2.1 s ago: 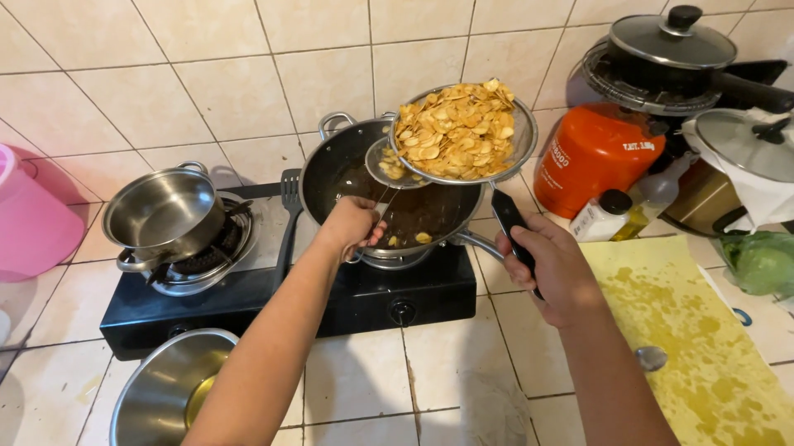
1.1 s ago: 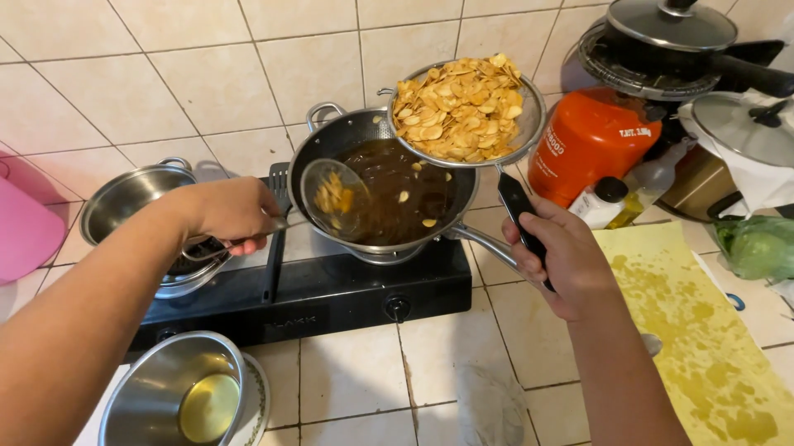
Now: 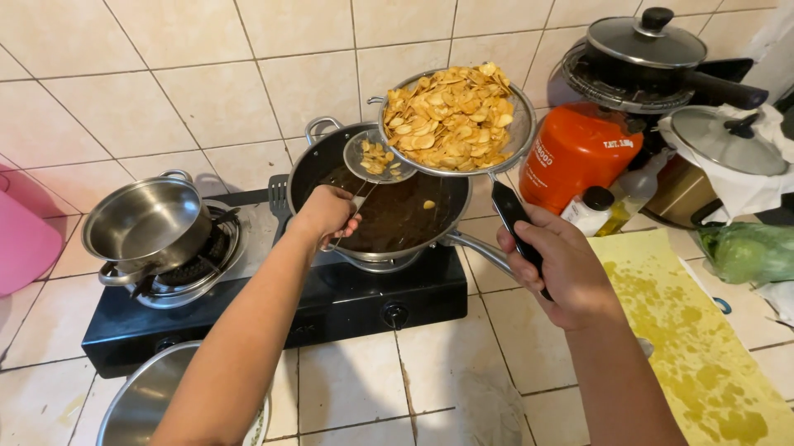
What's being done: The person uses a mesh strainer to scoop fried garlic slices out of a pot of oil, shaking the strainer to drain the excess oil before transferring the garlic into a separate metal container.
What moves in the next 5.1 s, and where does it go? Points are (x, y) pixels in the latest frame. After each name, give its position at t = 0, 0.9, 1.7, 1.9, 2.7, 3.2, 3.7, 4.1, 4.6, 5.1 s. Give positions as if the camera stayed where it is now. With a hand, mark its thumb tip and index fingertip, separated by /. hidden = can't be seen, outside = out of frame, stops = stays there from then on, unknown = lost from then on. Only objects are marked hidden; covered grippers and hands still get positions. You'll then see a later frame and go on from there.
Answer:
black-handled mesh strainer of fried garlic: (457, 123) (466, 119) (445, 127) (443, 126) (443, 129) (435, 129) (441, 133) (452, 140) (472, 145) (444, 175)
flat wire-handled mesh skimmer: (378, 157) (377, 155) (369, 158) (375, 169) (332, 148) (342, 175) (383, 190) (383, 204) (439, 217) (334, 180)
left hand: (351, 208)/(353, 201) (348, 199)/(347, 194) (341, 196)/(346, 193) (344, 202)/(349, 201) (288, 222)/(290, 207) (300, 234)/(304, 224) (312, 252)/(319, 241) (299, 271)/(332, 259) (352, 298)/(365, 281) (291, 302)/(285, 268)
right hand: (520, 226)/(501, 218) (527, 223)/(508, 219) (502, 224)/(488, 220) (500, 219)/(485, 218) (500, 222)/(488, 221) (498, 227)/(482, 221) (506, 230)/(489, 219) (520, 242)/(505, 241) (554, 258)/(533, 246) (511, 274)/(492, 260)

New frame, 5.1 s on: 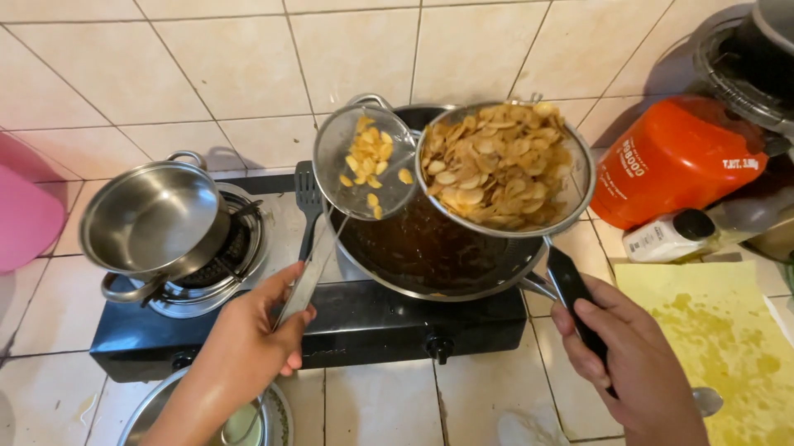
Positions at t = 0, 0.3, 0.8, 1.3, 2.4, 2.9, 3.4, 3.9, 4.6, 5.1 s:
black-handled mesh strainer of fried garlic: (504, 168) (475, 177) (438, 180) (432, 175) (438, 166) (428, 163) (405, 170) (362, 185) (359, 187) (369, 186)
flat wire-handled mesh skimmer: (366, 162) (366, 87) (441, 148) (435, 145) (441, 133) (430, 129) (404, 136) (361, 141) (363, 136) (377, 141)
black stove knob: (439, 348) (439, 348) (439, 348) (439, 348) (439, 348) (420, 303) (391, 313) stops
left hand: (307, 314)/(301, 265) (304, 290)/(298, 229) (339, 341)/(363, 278) (387, 300)/(368, 257) (371, 321)/(381, 317) (419, 285)/(418, 301) (318, 309)/(340, 310) (303, 336)/(288, 289) (267, 320)/(269, 265) (258, 328)/(266, 269)
right hand: (576, 306)/(550, 281) (531, 300)/(512, 276) (491, 285)/(478, 292) (485, 276)/(470, 265) (492, 264)/(484, 272) (490, 268)/(469, 252) (472, 268)/(466, 274) (425, 280)/(417, 283) (420, 288)/(401, 279) (426, 291)/(411, 292)

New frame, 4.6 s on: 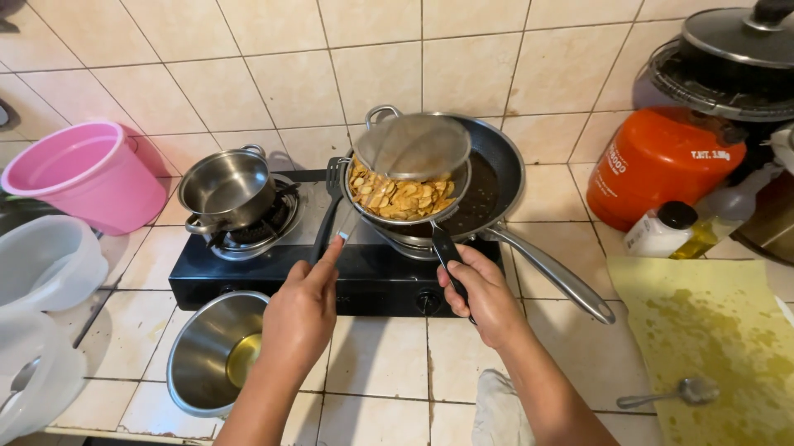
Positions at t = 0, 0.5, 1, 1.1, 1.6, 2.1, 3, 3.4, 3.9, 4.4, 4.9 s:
black-handled mesh strainer of fried garlic: (407, 183) (414, 182) (413, 181) (413, 181) (418, 173) (432, 168) (480, 100) (485, 101) (488, 107) (498, 119) (479, 151)
flat wire-handled mesh skimmer: (412, 146) (422, 148) (420, 130) (419, 146) (402, 110) (364, 82) (384, 129) (415, 145) (462, 169) (421, 156) (452, 102)
left hand: (332, 278)/(337, 238) (326, 280)/(336, 237) (326, 273)/(332, 227) (326, 274)/(336, 232) (310, 264)/(321, 228) (307, 243)/(314, 214) (354, 205)/(352, 174) (377, 203)/(384, 183) (416, 224)/(419, 209) (379, 242)/(375, 222) (353, 284)/(369, 223)
right hand: (450, 265)/(435, 258) (455, 267)/(443, 267) (455, 268)/(443, 270) (455, 267)/(446, 270) (460, 264)/(446, 248) (474, 256)/(460, 245) (531, 191)/(522, 204) (542, 200)/(526, 194) (546, 199)/(528, 190) (550, 209)/(538, 211) (515, 233)/(511, 238)

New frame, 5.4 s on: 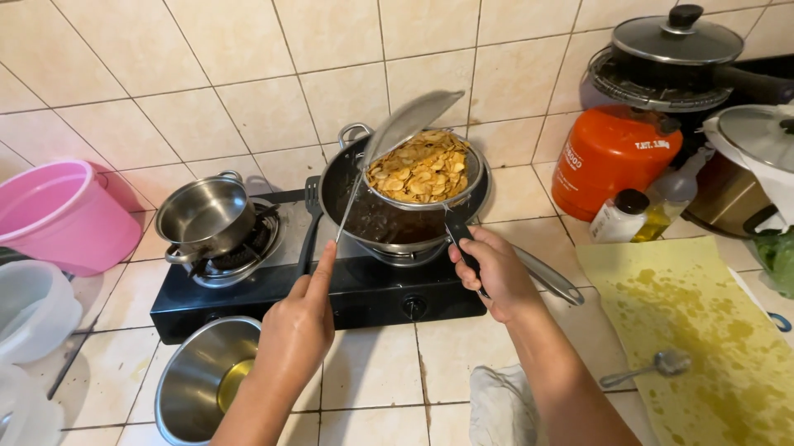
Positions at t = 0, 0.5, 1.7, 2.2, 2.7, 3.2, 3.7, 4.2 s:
black-handled mesh strainer of fried garlic: (422, 170) (423, 173) (418, 173) (421, 167) (418, 166) (419, 161) (427, 140) (429, 127)
flat wire-handled mesh skimmer: (412, 125) (431, 119) (399, 101) (391, 99) (384, 115) (306, 105) (319, 144) (338, 163)
left hand: (313, 302)/(327, 245) (316, 299)/(334, 249) (305, 285)/(313, 230) (285, 289)/(294, 229) (296, 304)/(304, 256) (292, 301)/(279, 249) (329, 289)/(315, 259) (333, 286)/(330, 262)
right hand: (464, 240)/(458, 255) (462, 246)/(456, 254) (461, 251)/(454, 255) (465, 251)/(452, 249) (465, 252)/(453, 252) (469, 249)/(458, 251) (472, 233)/(462, 243) (477, 224)/(469, 230)

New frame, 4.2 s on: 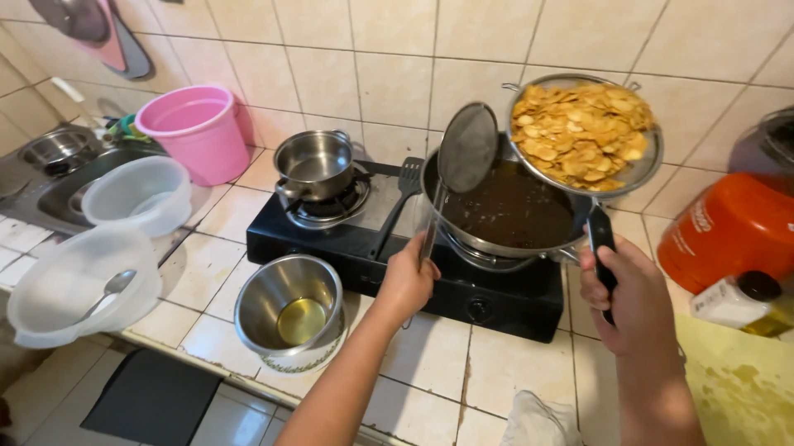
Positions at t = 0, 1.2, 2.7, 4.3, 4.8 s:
black-handled mesh strainer of fried garlic: (583, 135) (577, 146) (261, 271) (351, 249) (351, 249)
flat wire-handled mesh skimmer: (468, 147) (411, 142) (230, 216) (303, 192) (462, 114)
left hand: (425, 258)/(426, 236) (395, 263)/(387, 239) (231, 376)/(216, 341) (304, 341)/(304, 322) (415, 269)/(422, 253)
right hand: (599, 244)/(588, 248) (584, 253)/(574, 246) (374, 366)/(362, 357) (491, 397)/(486, 394) (517, 407)/(515, 393)

